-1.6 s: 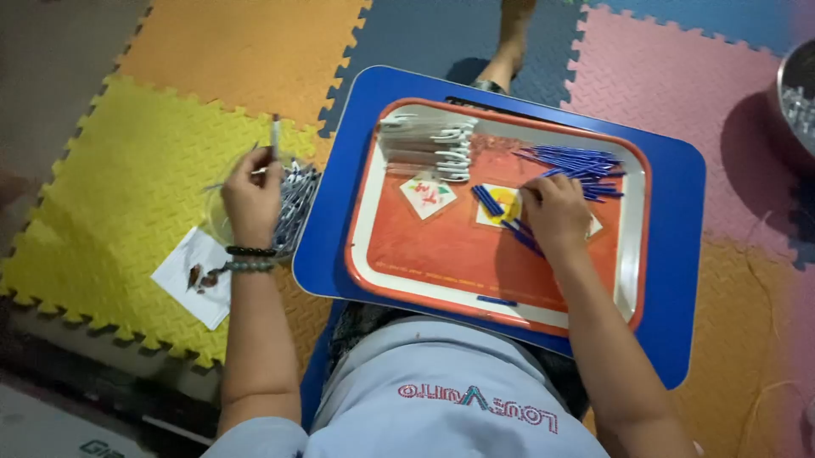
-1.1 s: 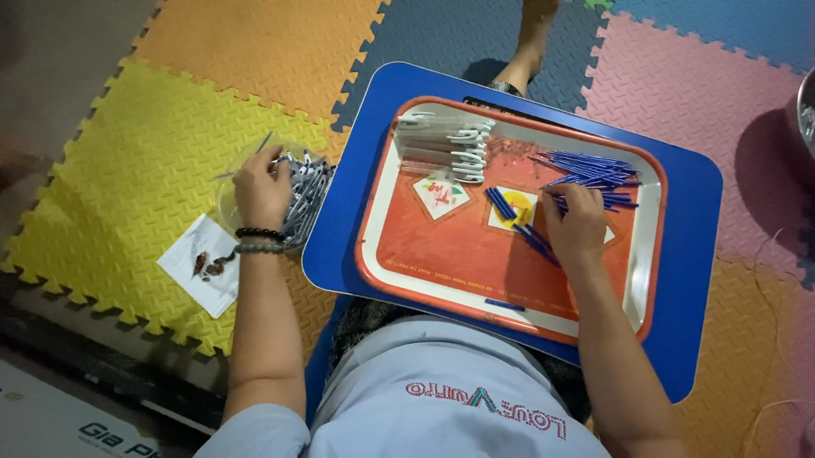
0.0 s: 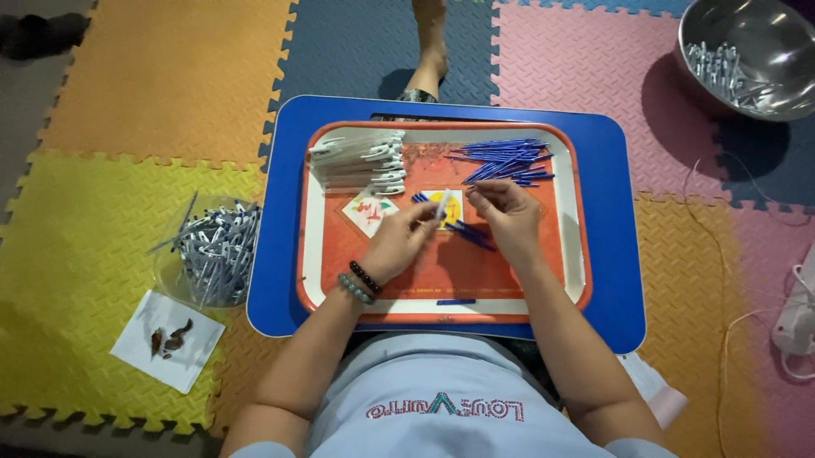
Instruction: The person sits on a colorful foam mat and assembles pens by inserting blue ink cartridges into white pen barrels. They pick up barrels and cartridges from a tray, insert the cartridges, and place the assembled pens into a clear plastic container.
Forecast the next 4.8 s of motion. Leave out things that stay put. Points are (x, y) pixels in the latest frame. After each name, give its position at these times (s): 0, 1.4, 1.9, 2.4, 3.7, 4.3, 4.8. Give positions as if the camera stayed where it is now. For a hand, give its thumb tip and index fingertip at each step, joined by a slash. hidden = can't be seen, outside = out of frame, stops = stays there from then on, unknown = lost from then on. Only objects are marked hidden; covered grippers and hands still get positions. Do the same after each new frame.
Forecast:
white and clear pen barrel: (437, 216) (431, 220) (432, 217) (431, 220) (438, 226) (433, 224) (418, 218)
left hand: (437, 223)/(441, 208) (434, 222)/(437, 204) (432, 221)/(432, 205) (432, 221)/(431, 207) (434, 231)/(442, 219) (432, 228)/(439, 215) (415, 211)/(389, 164)
right hand: (472, 195)/(477, 183) (510, 181)/(513, 179) (492, 196)/(496, 192) (491, 203)/(498, 199) (463, 198)/(471, 196) (474, 196)/(473, 184) (470, 230)/(474, 223)

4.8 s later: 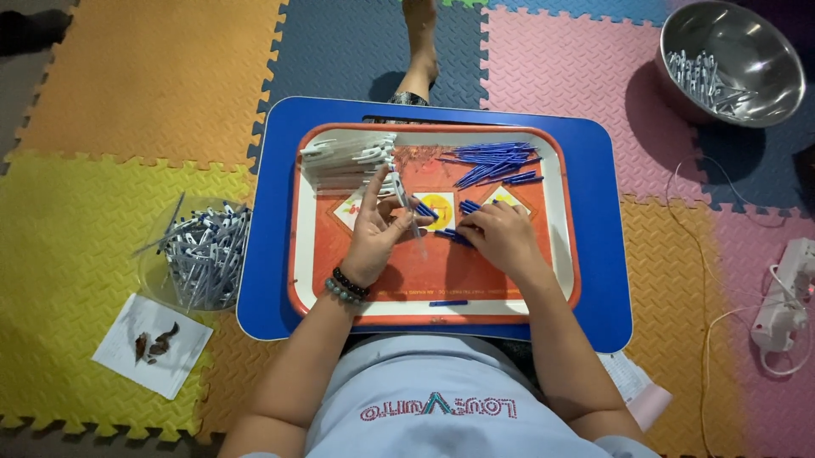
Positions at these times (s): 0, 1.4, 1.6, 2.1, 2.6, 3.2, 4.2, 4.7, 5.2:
white and clear pen barrel: (411, 219) (431, 240) (431, 241) (434, 239) (437, 242) (435, 238) (437, 232) stops
left hand: (408, 212)/(382, 164) (429, 249)/(437, 203) (430, 252)/(438, 204) (433, 254)/(440, 206) (432, 255)/(445, 213) (426, 247)/(436, 219) (430, 240)/(438, 223) stops
right hand: (462, 230)/(466, 224) (461, 183)/(461, 183) (463, 178)/(461, 180) (470, 180)/(470, 177) (469, 183)/(466, 182) (460, 192)/(459, 189) (464, 191)/(464, 197) stops

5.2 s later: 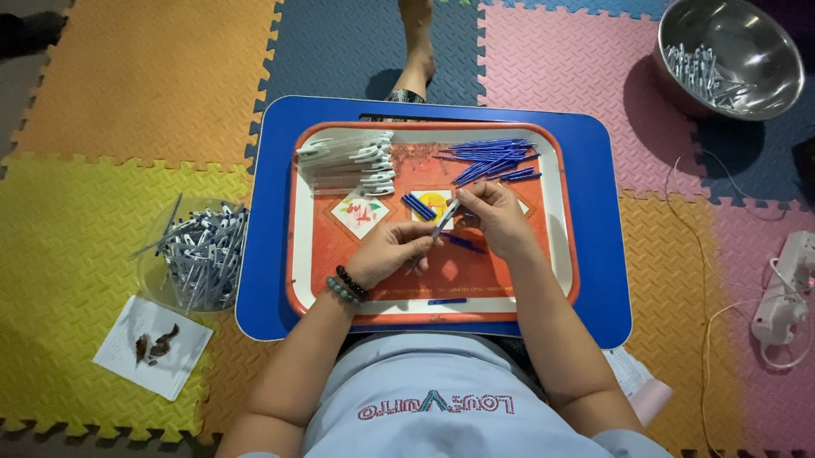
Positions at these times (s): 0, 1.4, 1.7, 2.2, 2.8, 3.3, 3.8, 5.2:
white and clear pen barrel: (437, 230) (439, 233) (428, 222) (217, 210) hidden hidden hidden hidden
white and clear pen barrel: hidden hidden hidden hidden hidden (366, 208) (420, 233) (415, 223)
left hand: (426, 239)/(435, 224) (429, 240)/(438, 227) (419, 231)/(430, 216) (220, 227)/(214, 211) (339, 194)/(344, 182) (361, 212)/(369, 199) (417, 241)/(423, 203) (414, 231)/(413, 193)
right hand: (460, 191)/(464, 200) (461, 186)/(465, 203) (468, 176)/(462, 191) (443, 199)/(445, 197) (431, 199)/(432, 175) (446, 192)/(450, 181) (450, 192)/(446, 182) (487, 179)/(490, 176)

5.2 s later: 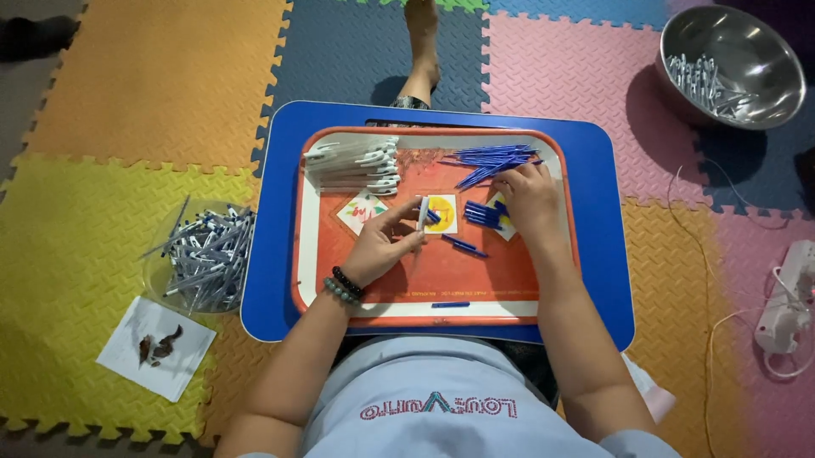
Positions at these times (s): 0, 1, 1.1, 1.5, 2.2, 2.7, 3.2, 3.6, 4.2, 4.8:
white and clear pen barrel: (420, 225) (427, 243) (427, 241) (420, 225) (419, 232) (432, 251) (406, 240) (397, 236) (430, 243) (430, 246)
thin blue ink cartridge: (512, 174) (461, 193) (458, 194) hidden hidden hidden hidden hidden hidden hidden
thin blue ink cartridge: hidden hidden hidden hidden hidden hidden (503, 186) (493, 193) (483, 192) (472, 200)
left hand: (419, 233)/(419, 195) (423, 251)/(436, 216) (421, 249)/(434, 215) (417, 233)/(414, 183) (420, 229)/(411, 179) (435, 255)/(434, 196) (411, 216)/(414, 199) (405, 209)/(407, 197) (431, 250)/(440, 220) (431, 253)/(442, 223)
right hand: (492, 183)/(496, 180) (444, 209)/(445, 205) (444, 208)/(438, 207) (450, 235)/(454, 228) (450, 213)/(453, 206) (442, 216)/(443, 214) (529, 169)/(529, 175) (524, 169)/(523, 176) (517, 172)/(521, 167) (495, 181)/(497, 174)

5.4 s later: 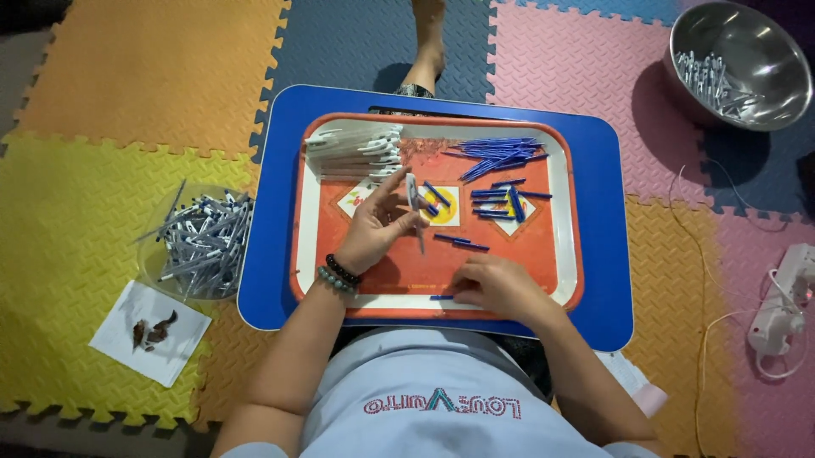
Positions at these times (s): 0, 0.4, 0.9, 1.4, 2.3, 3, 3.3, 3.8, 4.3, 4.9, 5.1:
white and clear pen barrel: (415, 209) (415, 215) (420, 225) (423, 230) (429, 233) (431, 226) (432, 228) (431, 229) (432, 229) (268, 190) (207, 214)
short blue pen tube: (447, 296) (460, 217) (448, 192) (458, 203) (458, 206) hidden hidden hidden hidden hidden hidden
left hand: (417, 214)/(406, 164) (416, 215)/(413, 182) (424, 229)/(427, 202) (422, 232)/(433, 215) (426, 237)/(438, 221) (425, 231)/(435, 222) (425, 233)/(433, 223) (425, 236)/(433, 226) (425, 235)/(434, 225) (268, 203)/(270, 191) (210, 232)/(204, 222)
right hand: (455, 302)/(456, 284) (465, 231)/(466, 222) (463, 194)/(461, 192) (473, 192)/(477, 185) (467, 200)/(467, 195) (467, 196)/(464, 195) (465, 199)/(464, 198) (464, 196)/(466, 204) (465, 192)/(465, 205) (450, 206)/(454, 205) (429, 197)/(432, 188)

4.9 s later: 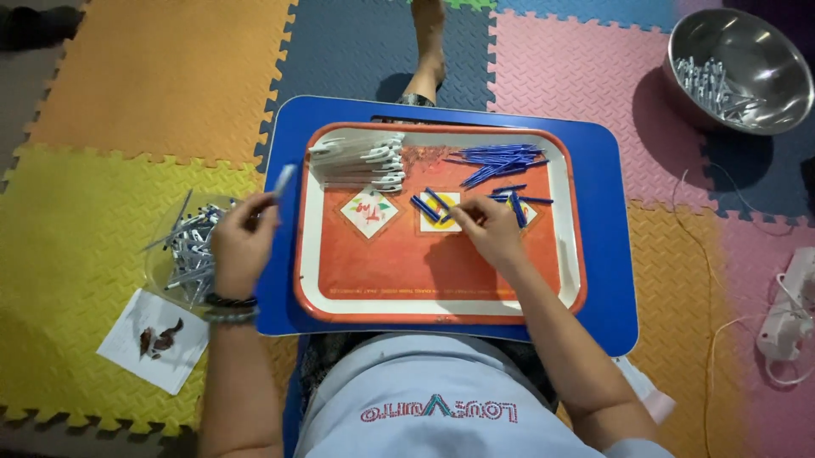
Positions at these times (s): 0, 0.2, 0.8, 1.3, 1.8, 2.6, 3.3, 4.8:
white and clear pen barrel: (271, 197) (211, 222) hidden hidden hidden hidden hidden hidden
left hand: (271, 210)/(273, 199) (213, 240)/(208, 229) (349, 191)/(352, 181) (359, 201)/(358, 191) (319, 158)/(316, 153) (429, 213)/(428, 203) (438, 225)/(439, 210) (426, 220)/(433, 198)
right hand: (450, 212)/(455, 211) (430, 204)/(433, 195) (404, 198)/(408, 189) (418, 211)/(426, 206) (454, 211)/(451, 206) (464, 200)/(461, 199) (444, 214)/(441, 213) (490, 180)/(484, 180)

